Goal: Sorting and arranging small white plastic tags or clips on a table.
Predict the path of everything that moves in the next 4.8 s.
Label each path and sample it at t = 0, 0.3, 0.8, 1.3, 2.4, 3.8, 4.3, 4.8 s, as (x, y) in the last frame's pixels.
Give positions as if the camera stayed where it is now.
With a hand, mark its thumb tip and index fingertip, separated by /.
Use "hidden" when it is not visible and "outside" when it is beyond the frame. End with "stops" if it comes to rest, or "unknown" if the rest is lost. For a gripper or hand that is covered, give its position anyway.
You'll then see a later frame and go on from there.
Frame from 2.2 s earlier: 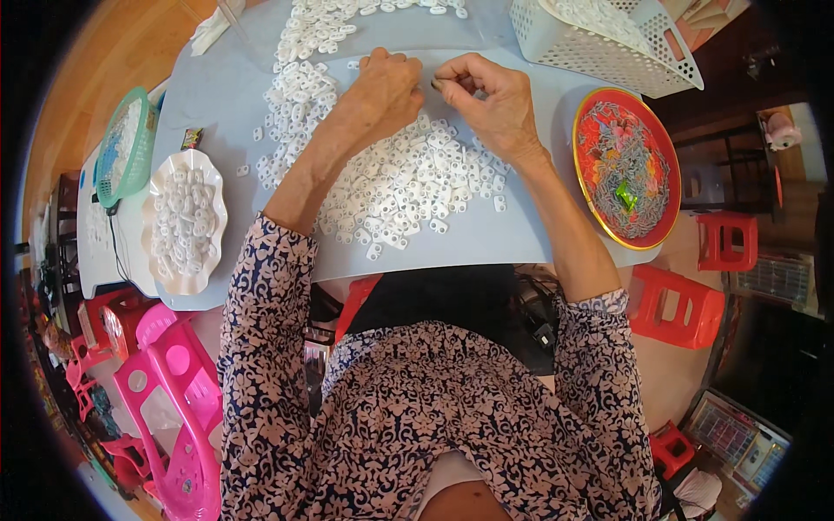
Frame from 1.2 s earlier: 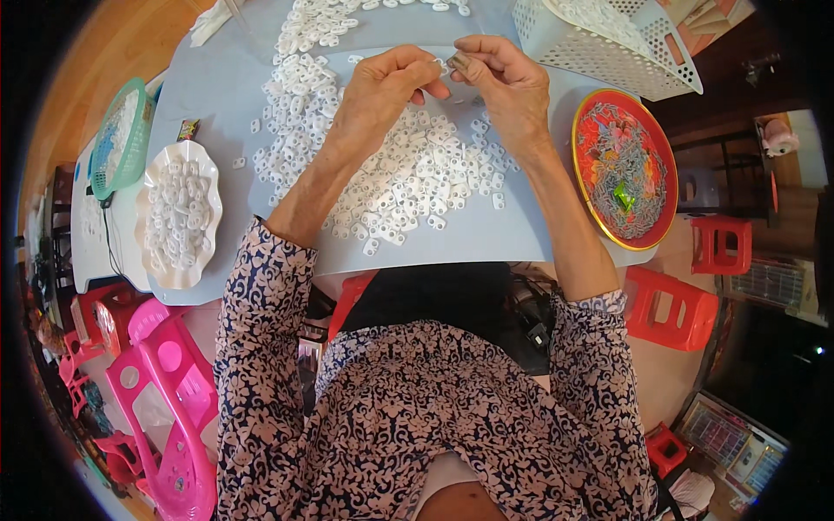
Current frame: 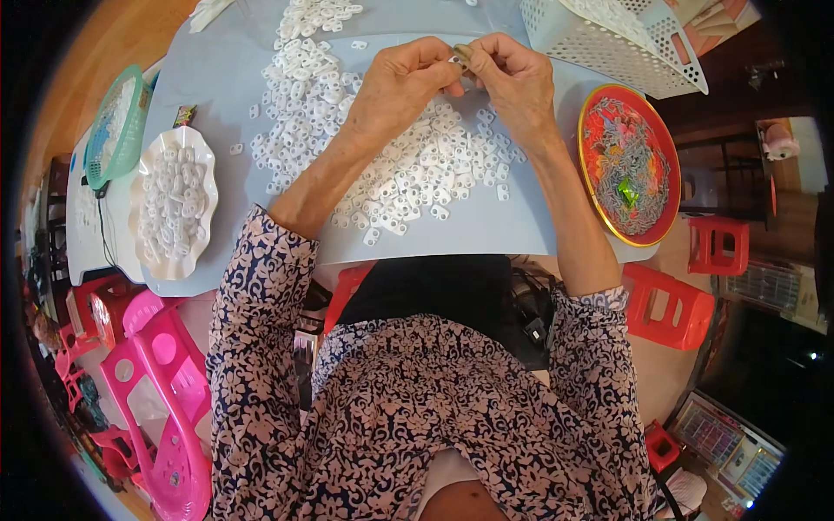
white plastic clip half: hidden hidden hidden (420, 68) hidden (431, 51) (436, 56) (438, 59)
left hand: (454, 67)/(462, 77) (451, 67)/(459, 76) (453, 66)/(462, 74) (389, 68)/(391, 63) (416, 63)/(406, 63) (422, 43)/(438, 56) (424, 56)/(439, 56) (422, 56)/(437, 63)
right hand: (468, 52)/(465, 62) (474, 45)/(465, 52) (467, 50)/(461, 61) (470, 57)/(466, 56) (470, 62)/(466, 62) (455, 67)/(449, 61) (459, 65)/(453, 59) (465, 58)/(457, 55)

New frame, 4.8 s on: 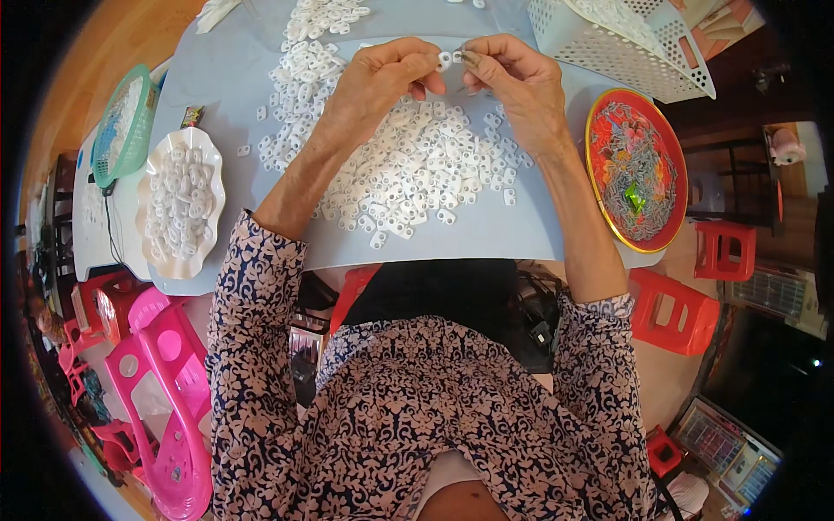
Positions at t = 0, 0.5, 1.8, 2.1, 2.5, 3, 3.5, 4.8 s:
white plastic clip half: (457, 57) (455, 57) (446, 74) (445, 73) (451, 68) (447, 70) (445, 68) (439, 69)
left hand: (428, 58)/(444, 65) (436, 62)/(447, 60) (428, 52)/(436, 63) (431, 58)/(437, 73) (415, 47)/(431, 66) (435, 56)/(436, 82) (435, 55)/(432, 78) (426, 58)/(420, 85)
right hand: (472, 59)/(464, 56) (467, 60)/(460, 55) (460, 74)/(455, 52) (460, 71)/(454, 51) (463, 67)/(455, 49) (460, 72)/(457, 47) stops

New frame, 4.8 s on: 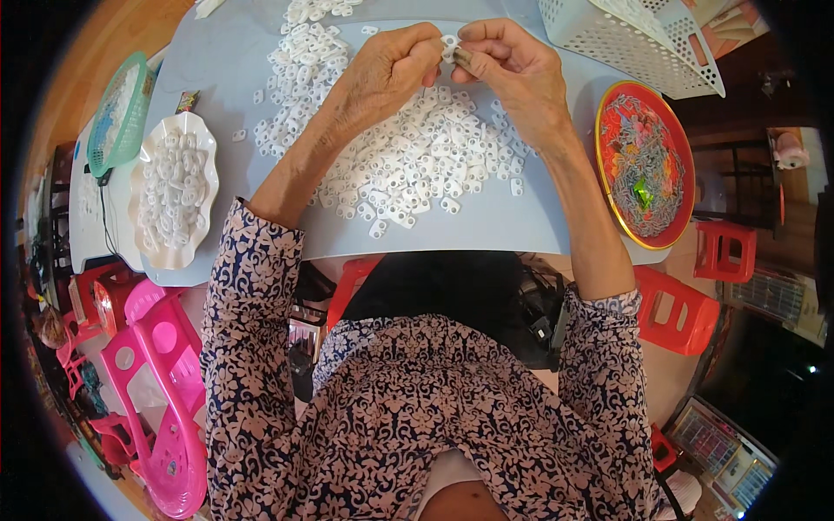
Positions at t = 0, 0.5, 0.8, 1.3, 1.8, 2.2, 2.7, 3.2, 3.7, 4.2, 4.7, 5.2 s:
white plastic clip half: (448, 55) (449, 53) (450, 58) (454, 62) (457, 63) (464, 66) (463, 44) (464, 42) (460, 37) (449, 21) (447, 22) (452, 29)
white plastic clip half: (450, 42) (452, 39) (450, 48) (454, 57) (457, 59) (464, 64) (463, 42) (464, 40) (460, 34) (449, 18) (447, 20) (452, 26)
left hand: (436, 43)/(428, 71) (435, 38)/(432, 67) (432, 44)/(426, 71) (439, 50)/(431, 73) (446, 51)/(439, 71) (449, 55)/(442, 72) (446, 44)/(443, 61) (447, 40)/(454, 55) (448, 41)/(457, 46) (431, 15)/(447, 32) (428, 16)/(448, 33) (434, 27)/(456, 37)
right hand: (465, 54)/(460, 38) (465, 53)/(464, 36) (450, 72)/(450, 37) (446, 77)/(452, 55) (451, 77)/(459, 57) (455, 78)/(461, 60) (466, 52)/(466, 33) (464, 56)/(462, 46) (471, 50)/(466, 59) (471, 54)/(468, 61) (463, 58)/(460, 62) (474, 53)/(470, 56)

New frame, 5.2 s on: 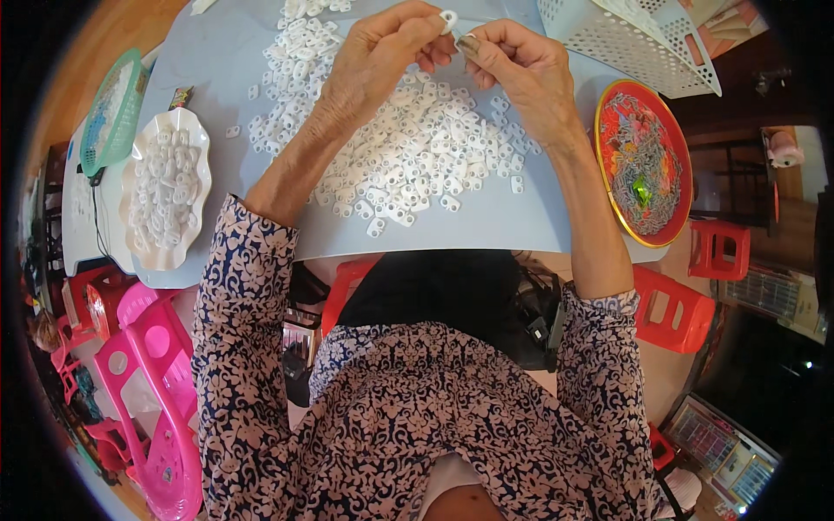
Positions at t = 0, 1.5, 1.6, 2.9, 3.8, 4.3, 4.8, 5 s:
white plastic clip half: (447, 22) (458, 33) (458, 33) (456, 34) (454, 49) (463, 52) (458, 43) (458, 43)
white plastic clip half: (447, 20) (458, 31) (458, 31) (456, 31) (454, 44) (463, 48) (458, 39) (458, 40)
left hand: (429, 19)/(451, 30) (441, 38)/(445, 58) (440, 38)/(444, 58) (442, 34)/(440, 65) (434, 40)/(440, 63) (447, 46)/(450, 71) (442, 42)/(442, 66) (444, 51)/(441, 70)
right hand: (469, 46)/(465, 50) (468, 46)/(466, 55) (468, 45)/(466, 54) (465, 47)/(460, 55) (452, 64)/(456, 38) (454, 64)/(464, 48) (465, 50)/(459, 39) (465, 49)/(456, 42)

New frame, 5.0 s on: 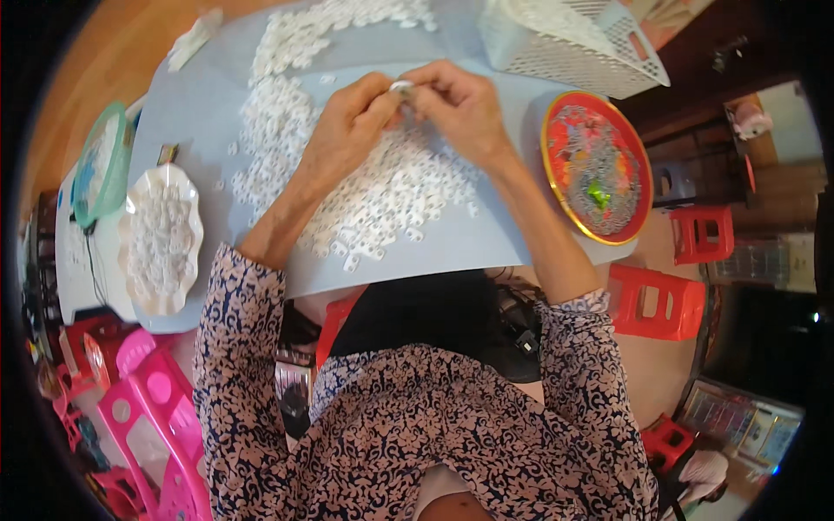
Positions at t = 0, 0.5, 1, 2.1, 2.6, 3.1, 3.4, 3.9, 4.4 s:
white plastic clip half: hidden (383, 96) (383, 96) (379, 97) (397, 98) (405, 84) (405, 81) (407, 85) (412, 92)
left hand: (391, 98)/(391, 115) (350, 61)/(364, 81) (327, 58)/(348, 67) (373, 106)/(374, 98) (386, 103)/(398, 79) (397, 91)/(399, 84) (399, 86)/(401, 98) (396, 90)/(402, 103) (404, 90)/(413, 105)
right hand: (410, 93)/(402, 88) (547, 9)/outside (424, 107)/(423, 103) (416, 95)/(414, 88) (415, 98)/(404, 86) (416, 88)/(408, 85) (420, 83)/(407, 78) (418, 87)/(410, 77) (423, 84)/(415, 79)

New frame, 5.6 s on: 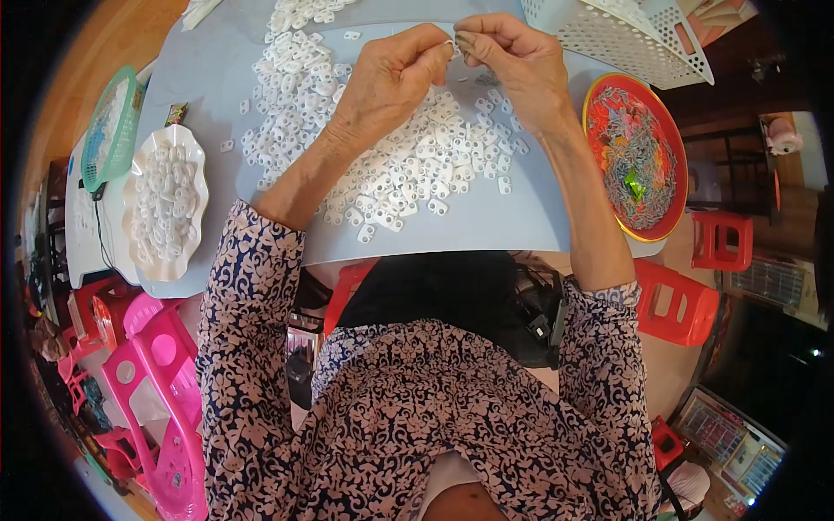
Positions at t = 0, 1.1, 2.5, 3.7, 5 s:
left hand: (447, 50)/(446, 65) (444, 55)/(446, 73) (391, 30)/(391, 33) (394, 99)/(387, 94) (402, 37)/(413, 54)
right hand: (466, 39)/(459, 30) (459, 39)/(457, 44) (481, 27)/(474, 32) (455, 50)/(445, 51) (441, 54)/(436, 36)

